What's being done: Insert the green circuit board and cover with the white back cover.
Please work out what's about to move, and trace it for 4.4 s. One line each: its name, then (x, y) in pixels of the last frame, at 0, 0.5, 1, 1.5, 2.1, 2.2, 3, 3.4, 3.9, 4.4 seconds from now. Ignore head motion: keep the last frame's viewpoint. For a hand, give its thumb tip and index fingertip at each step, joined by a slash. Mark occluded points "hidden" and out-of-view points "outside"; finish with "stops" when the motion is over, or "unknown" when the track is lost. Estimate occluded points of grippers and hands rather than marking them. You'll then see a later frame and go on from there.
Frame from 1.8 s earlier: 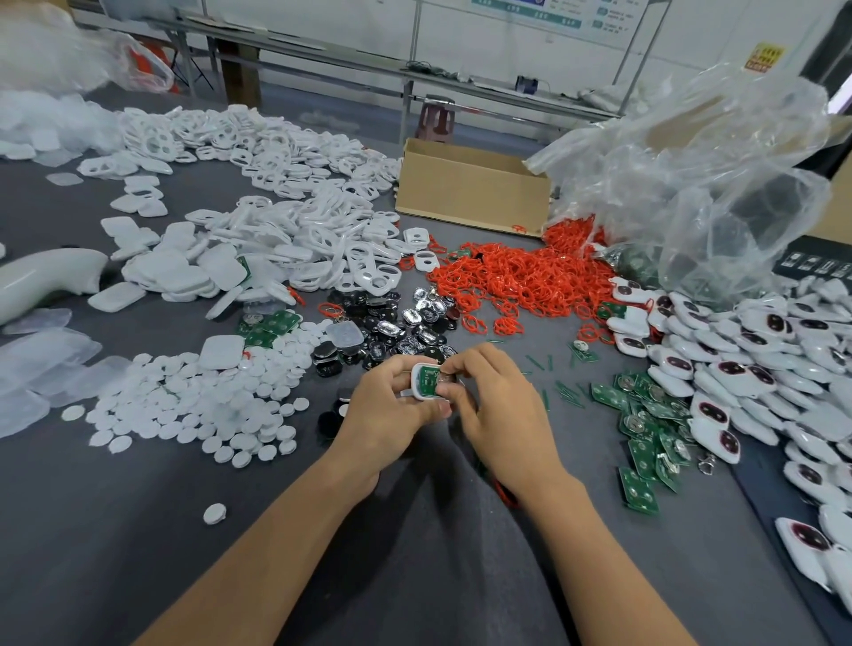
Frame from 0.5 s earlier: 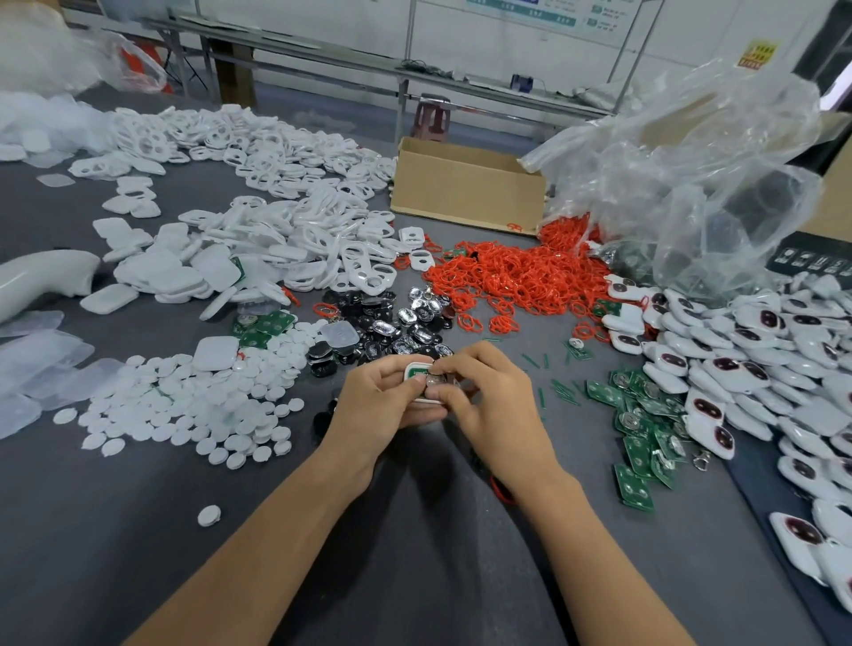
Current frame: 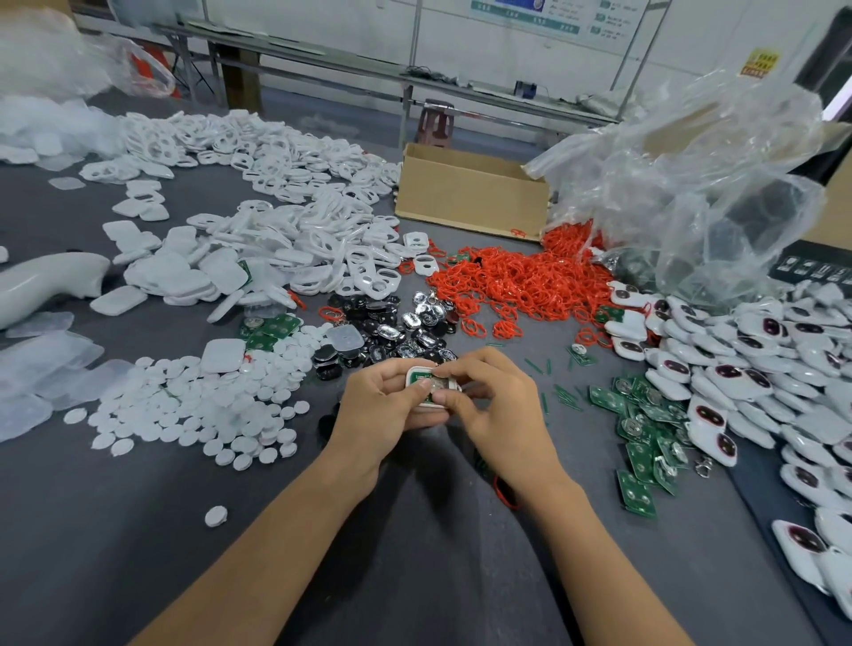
white back cover: (224, 272) (224, 272) (224, 272) (224, 272) (224, 272) (224, 272) (254, 279) (392, 342) (484, 362) (443, 376)
left hand: (430, 383)/(441, 369) (432, 382)/(442, 367) (433, 380)/(440, 367) (430, 383)/(440, 367) (417, 376)/(417, 380) unknown
right hand: (437, 390)/(432, 370) (441, 388)/(438, 374) (443, 386)/(439, 374) (458, 365)/(448, 354) (349, 318)/(345, 316) (335, 315)/(333, 313) (249, 256)/(229, 251) (386, 318)/(393, 319) (475, 354)/(484, 358) (443, 391)/(438, 374)

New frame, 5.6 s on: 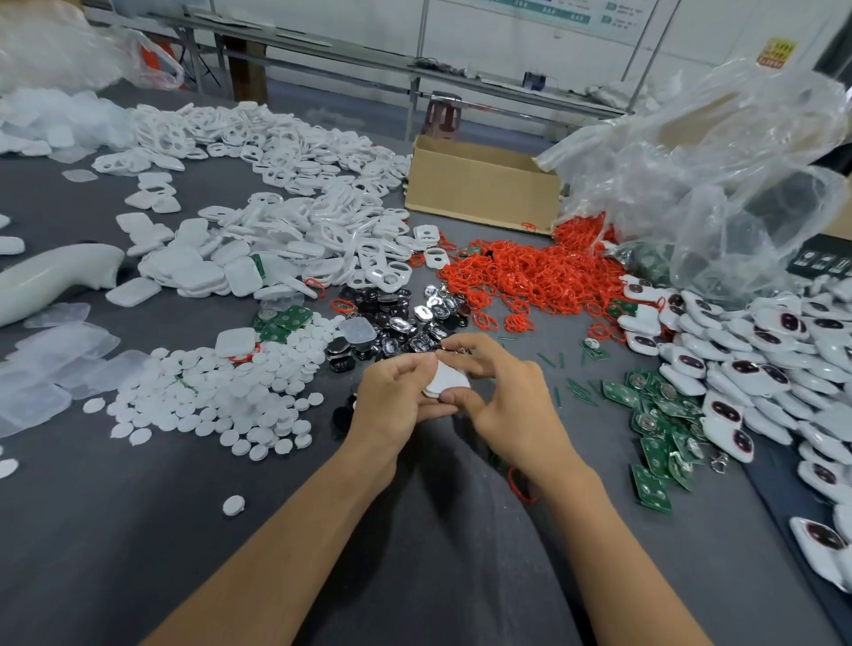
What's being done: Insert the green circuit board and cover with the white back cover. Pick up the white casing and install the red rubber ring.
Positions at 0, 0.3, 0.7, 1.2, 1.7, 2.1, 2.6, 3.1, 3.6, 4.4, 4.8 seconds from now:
white plastic casing: (441, 386) (441, 386) (441, 387) (446, 379) (454, 358) (447, 360) (455, 364) (467, 376) (484, 368) hidden hidden
white back cover: (446, 380) (445, 379) (443, 381) (447, 373) (454, 353) hidden hidden hidden hidden hidden hidden
left hand: (432, 357)/(451, 359) (431, 358)/(450, 358) (427, 362)/(444, 355) (431, 363)/(448, 356) (449, 357)/(447, 337) (434, 369)/(448, 335) (440, 369)/(436, 319) (444, 374)/(452, 330) (431, 362)/(437, 334) (425, 363)/(439, 341) (402, 274)/(410, 283)
right hand: (447, 393)/(445, 347) (444, 392)/(442, 351) (441, 395)/(442, 345) (448, 376)/(445, 366) (457, 363)/(457, 351) (455, 372)/(457, 346) (458, 377)/(454, 356) (468, 385)/(457, 370) (492, 365)/(475, 359) (621, 384)/(623, 321) (576, 385)/(556, 329)

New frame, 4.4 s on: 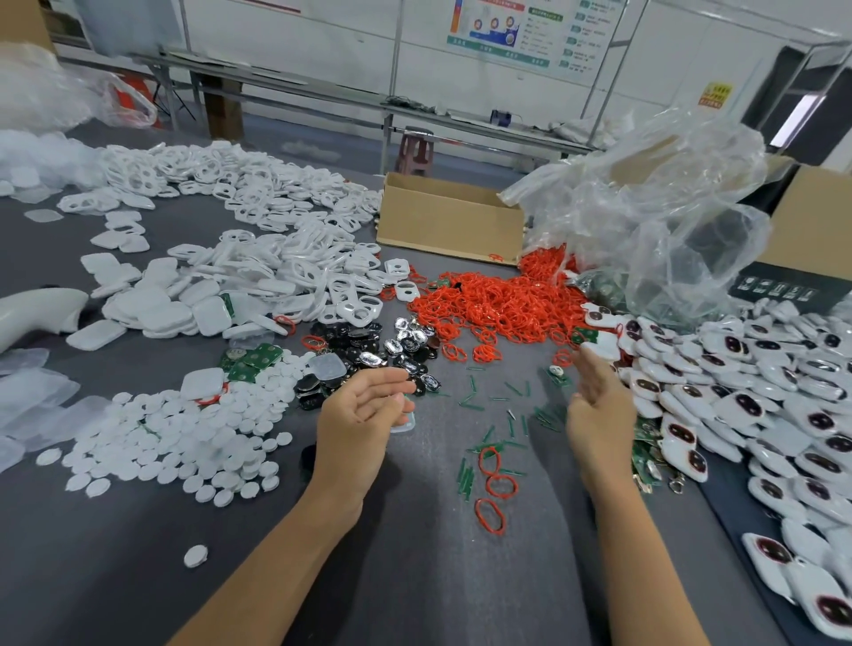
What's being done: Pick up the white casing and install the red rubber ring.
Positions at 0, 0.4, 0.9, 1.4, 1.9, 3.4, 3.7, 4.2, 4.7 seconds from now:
white plastic casing: hidden hidden hidden hidden hidden (435, 455) (417, 447) (421, 439) (420, 430)
red rubber ring: (489, 461) (489, 461) (489, 461) (489, 461) (485, 454) (458, 395) (439, 407) (437, 403) (447, 404)
left hand: (395, 399)/(407, 377) (372, 311)/(380, 319) (356, 319)/(360, 316) (362, 328)/(372, 308) (449, 437)/(445, 399) (444, 417)/(448, 403) (436, 399)/(439, 396) (436, 416)/(437, 394) (432, 444)/(427, 408)
right hand: (583, 412)/(582, 351) (541, 414)/(521, 360) (533, 410)/(513, 364) (520, 405)/(503, 368) (496, 455)/(494, 451) (458, 411)/(462, 404) (442, 420)/(451, 396) (445, 411)/(445, 385) (437, 417)/(442, 398)

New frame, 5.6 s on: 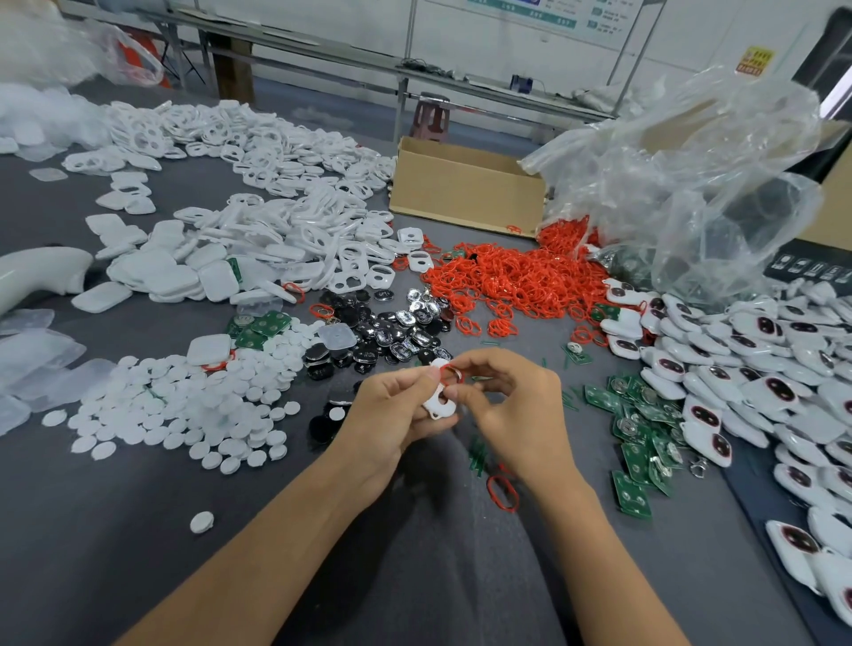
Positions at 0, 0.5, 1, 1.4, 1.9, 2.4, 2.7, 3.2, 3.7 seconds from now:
white plastic casing: (438, 392) (437, 397) (433, 397) (442, 387) (374, 345) (392, 355) (406, 363) (424, 371) (434, 378)
red rubber ring: (450, 376) (445, 379) (438, 379) (444, 377) (374, 336) (392, 344) (408, 353) (425, 363) (437, 370)
black oval lens: hidden hidden hidden hidden hidden (455, 364) (449, 352) (456, 363) (439, 372)
left hand: (438, 372)/(462, 380) (438, 378)/(456, 380) (429, 372)/(452, 376) (433, 371)/(454, 369) (363, 331)/(389, 336) (379, 339)/(404, 343) (395, 347)/(421, 350) (416, 354)/(438, 347) (431, 363)/(445, 356)
right hand: (450, 390)/(448, 365) (442, 400)/(452, 383) (435, 394)/(437, 375) (449, 374)/(432, 365) (464, 368)/(457, 332) (472, 368)/(456, 359) (460, 362)/(450, 341) (454, 363)/(460, 349) (445, 370)/(449, 360)

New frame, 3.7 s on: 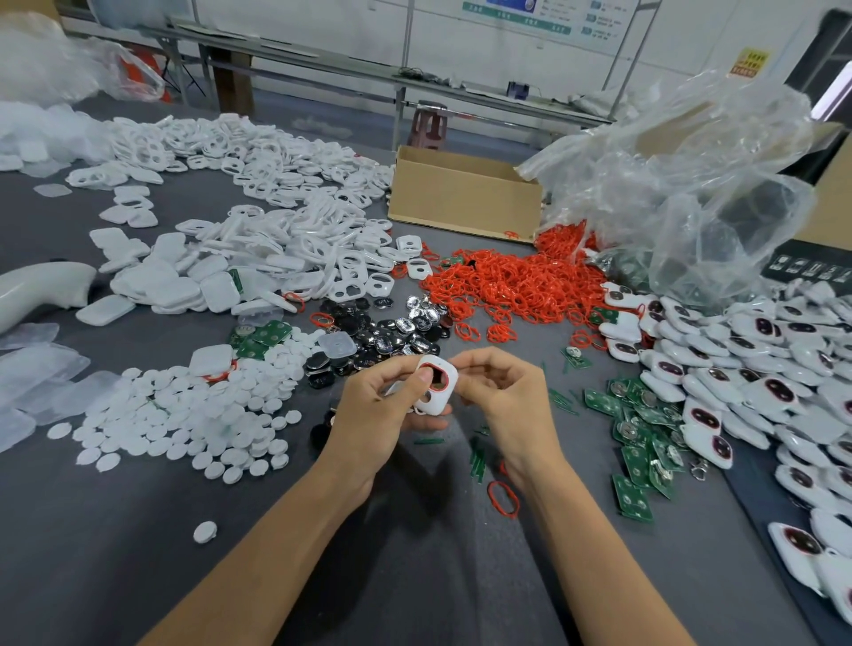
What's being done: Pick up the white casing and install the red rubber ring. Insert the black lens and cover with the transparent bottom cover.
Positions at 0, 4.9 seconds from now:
white plastic casing: (433, 385) (414, 405)
left hand: (430, 370)/(444, 363) (431, 397)/(432, 384)
right hand: (444, 377)/(448, 367) (378, 335)/(347, 328)

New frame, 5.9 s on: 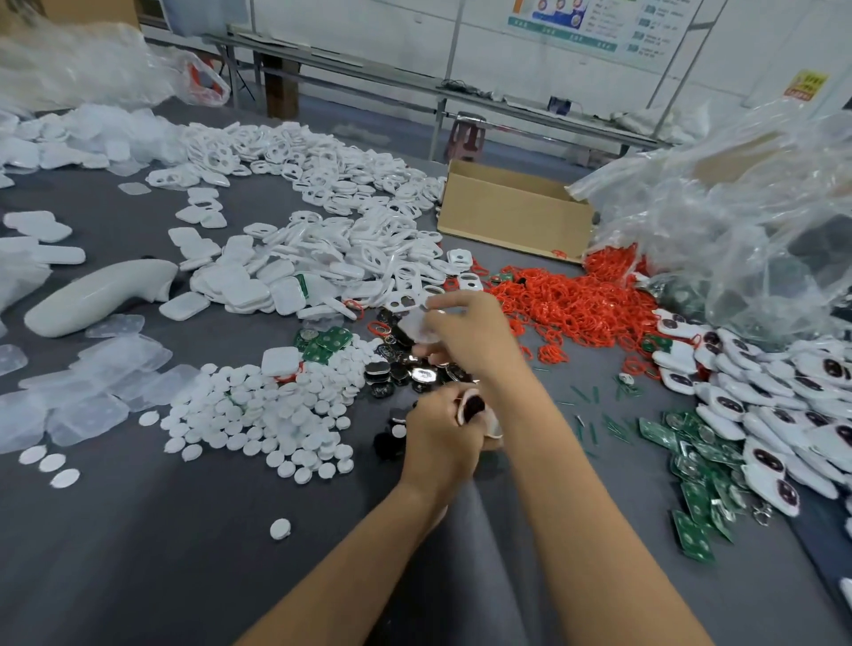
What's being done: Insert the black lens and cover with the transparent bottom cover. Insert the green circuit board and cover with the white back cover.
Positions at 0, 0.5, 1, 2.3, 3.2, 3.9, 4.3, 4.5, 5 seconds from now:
transparent bottom cover: (418, 325) (509, 399) (501, 397) (482, 403) stops
green circuit board: (658, 432) (658, 432) (658, 432) (658, 432) (650, 426) (586, 407) (584, 413) (602, 421) (601, 426)
left hand: (470, 413)/(480, 404) (482, 410)/(488, 393) (500, 432)/(494, 390) (479, 400)/(497, 388) (476, 402)/(486, 389) stops
right hand: (429, 322)/(423, 319) (508, 381)/(496, 382) (512, 392)/(512, 373) (502, 389)/(496, 377) (661, 437)/(653, 417) (585, 419)/(580, 390) (584, 412)/(573, 386) (596, 421)/(598, 407) (591, 436)/(603, 428)

